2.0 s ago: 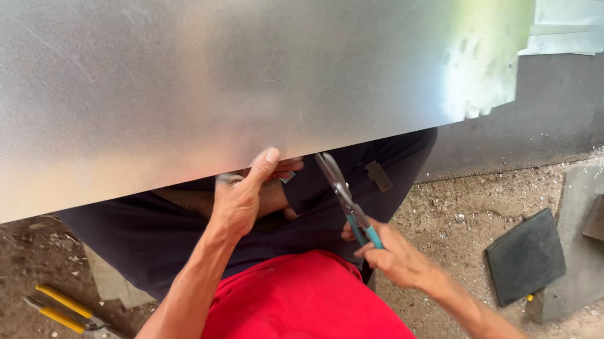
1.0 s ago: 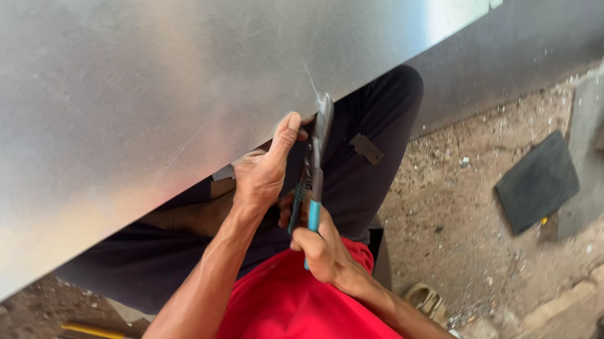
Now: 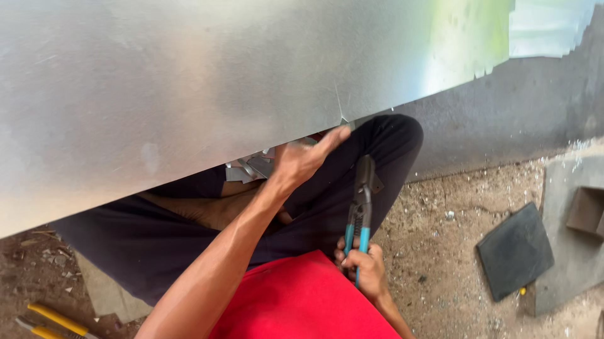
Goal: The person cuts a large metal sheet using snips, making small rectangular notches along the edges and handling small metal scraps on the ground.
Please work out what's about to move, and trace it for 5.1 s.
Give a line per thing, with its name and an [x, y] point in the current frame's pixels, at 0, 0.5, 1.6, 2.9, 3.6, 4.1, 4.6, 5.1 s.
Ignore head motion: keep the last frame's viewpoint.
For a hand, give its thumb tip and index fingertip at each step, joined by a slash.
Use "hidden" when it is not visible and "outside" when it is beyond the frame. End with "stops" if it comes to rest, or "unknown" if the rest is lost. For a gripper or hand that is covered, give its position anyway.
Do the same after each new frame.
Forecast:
large metal sheet: [226, 80] [133, 97] [92, 160] [143, 129] [94, 129] [110, 121] [231, 83] [215, 46]
teal-handled tin snips: [361, 209] [392, 155] [275, 183] [369, 218] [344, 243] stops
small dark metal marking gauge: [376, 183] [376, 183] [376, 183] [376, 183] [376, 183] [379, 176] [388, 162] [383, 167]
left hand: [348, 152]/[329, 124] outside [147, 201]/[158, 187] [287, 136]/[281, 116] [275, 133]/[265, 132] outside [246, 192]/[250, 200] [291, 157]/[294, 163]
right hand: [349, 260]/[341, 248] [394, 178]/[380, 165] [315, 199]/[309, 197] [395, 244]/[396, 245] [310, 150]/[308, 135] [385, 175]/[395, 160] [381, 170]/[389, 153] [365, 173]/[353, 168]

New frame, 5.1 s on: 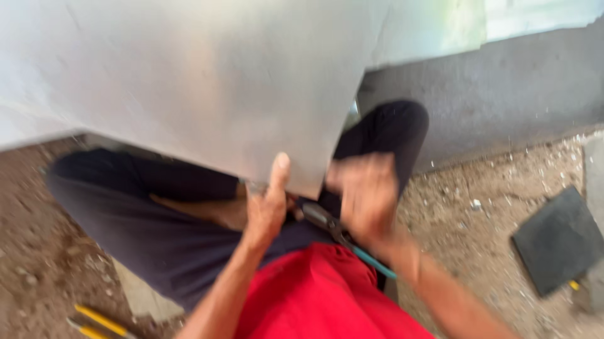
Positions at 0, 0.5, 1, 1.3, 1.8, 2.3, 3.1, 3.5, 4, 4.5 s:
large metal sheet: [208, 71] [213, 67] [194, 71] [196, 63] [345, 67] [349, 71] [344, 66] [359, 66] [359, 71] [293, 87]
teal-handled tin snips: [340, 234] [340, 234] [340, 234] [340, 234] [340, 234] [340, 234] [355, 260] [364, 210] [366, 188] [371, 200]
small dark metal marking gauge: [364, 160] [353, 165] [381, 184] [394, 192] [410, 203] [404, 186] [395, 162] stops
left hand: [284, 161]/[290, 166] [287, 158]/[296, 170] [289, 160]/[296, 168] [285, 157]/[288, 169] [349, 193]/[356, 158] [328, 153]/[386, 119] [355, 147]/[354, 149] [377, 133]/[374, 136] [375, 137]/[372, 137] [368, 134]/[367, 135]
right hand: [352, 168]/[339, 164] [372, 153]/[365, 151] [355, 154]/[342, 150] [346, 173]/[334, 172] [409, 208]/[413, 200] [376, 176]/[386, 166] [374, 280]/[374, 269] [369, 261]/[349, 230] [365, 232]/[354, 220] [357, 248]/[348, 240]

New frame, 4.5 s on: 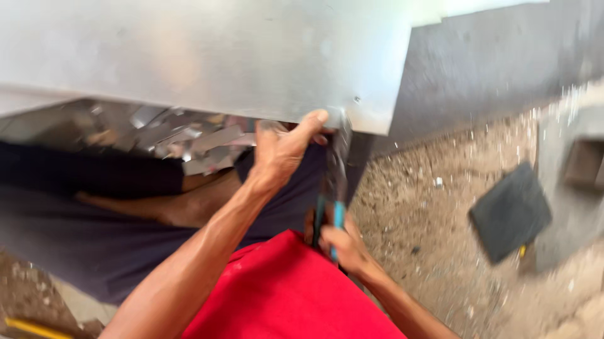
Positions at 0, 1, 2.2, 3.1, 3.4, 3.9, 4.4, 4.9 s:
large metal sheet: [208, 57] [20, 130] outside outside outside outside outside outside
teal-handled tin snips: [333, 184] [242, 200] [227, 187] [268, 192] [310, 194] [296, 202] [152, 189] [161, 167]
small rectangular metal offcut: hidden [150, 180] [178, 184] [140, 195] hidden hidden hidden hidden
left hand: [320, 113]/[321, 113] [157, 192]/[171, 192] [182, 192]/[201, 195] [147, 203]/[150, 208] [118, 182]/[111, 176] [154, 156]/[184, 165] [23, 238]/[21, 207] outside/[6, 210]
right hand: [318, 236]/[309, 228] [297, 231]/[272, 198] [284, 209]/[285, 205] [316, 216]/[315, 210] [341, 220]/[340, 218] [337, 223]/[335, 222] [227, 207]/[199, 193] [225, 163]/[223, 162]

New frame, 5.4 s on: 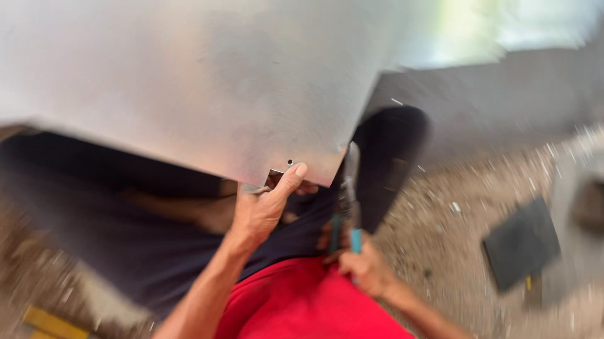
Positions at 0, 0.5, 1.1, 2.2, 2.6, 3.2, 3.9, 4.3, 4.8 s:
large metal sheet: [208, 75] [393, 81] [392, 82] [149, 123] [151, 135] [49, 77] outside outside outside
teal-handled tin snips: [347, 202] [366, 209] [375, 194] [336, 197] [313, 190] [308, 225] [312, 243] stops
left hand: [302, 167]/[304, 163] [377, 158]/[378, 159] [374, 160]/[372, 156] [266, 179]/[246, 164] [248, 187]/[239, 163] [53, 152]/[78, 142] outside [291, 46]/[283, 51] outside
right hand: [346, 260]/[327, 230] [365, 256]/[348, 215] [363, 235]/[354, 216] [361, 237]/[343, 214] [346, 226]/[325, 209] [343, 250]/[337, 240] [322, 116]/[314, 124] [445, 161]/[433, 157] [477, 131]/[468, 130]

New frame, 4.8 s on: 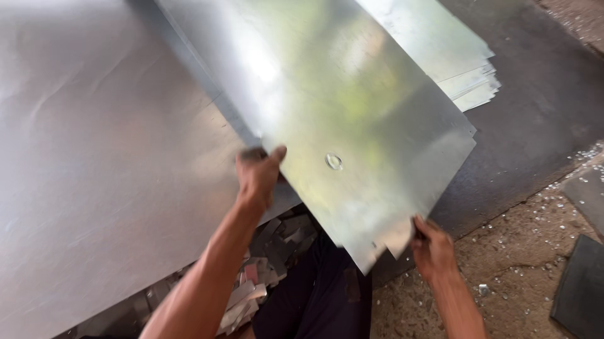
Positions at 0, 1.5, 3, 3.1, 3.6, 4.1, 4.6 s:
large metal sheet: [335, 108] [433, 168] stops
small dark metal marking gauge: [352, 284] [354, 270] [346, 249] [359, 281] [376, 293] [394, 306] outside
large metal sheet: [104, 160] [205, 189] [225, 297] [225, 296] [228, 301] [259, 299] [258, 304]
left hand: [283, 150]/[277, 160] [221, 265]/[201, 234] outside/[325, 296] outside/[321, 295] outside/[326, 290] [309, 329]/[336, 282] [318, 330]/[339, 285]
right hand: [419, 219]/[415, 219] [341, 265]/[337, 246] [355, 264]/[347, 264] [373, 284]/[359, 289] outside [394, 322]/[395, 308] outside

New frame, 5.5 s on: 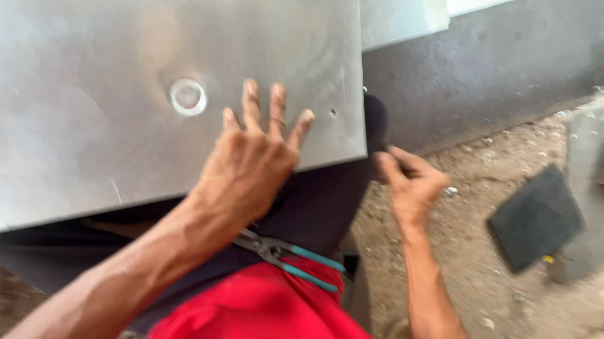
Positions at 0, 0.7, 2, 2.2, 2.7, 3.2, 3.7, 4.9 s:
teal-handled tin snips: [283, 256] [306, 278] [184, 297] [207, 275] [295, 223] [296, 203] [284, 191] [338, 221]
small dark metal marking gauge: [382, 155] hidden [330, 161] [330, 161] [330, 161] [330, 161] [330, 161] hidden
large metal sheet: [179, 99] [118, 151] [90, 205] [91, 197] [163, 116] [172, 117] [170, 114] [135, 89]
small rectangular metal offcut: hidden hidden hidden hidden hidden hidden [303, 139] [314, 128]
left hand: [266, 153]/[304, 108] [213, 210]/[217, 203] [128, 302]/[141, 274] [127, 292]/[137, 266] [269, 158]/[275, 157] [268, 161]/[269, 156] [266, 174]/[267, 173] [315, 141]/[314, 129]
right hand: [371, 160]/[375, 153] [360, 295]/[358, 273] [303, 268]/[297, 259] [314, 260]/[308, 252] [307, 294]/[282, 252] [299, 267]/[286, 247] [282, 249]/[276, 237] [341, 262]/[340, 256]

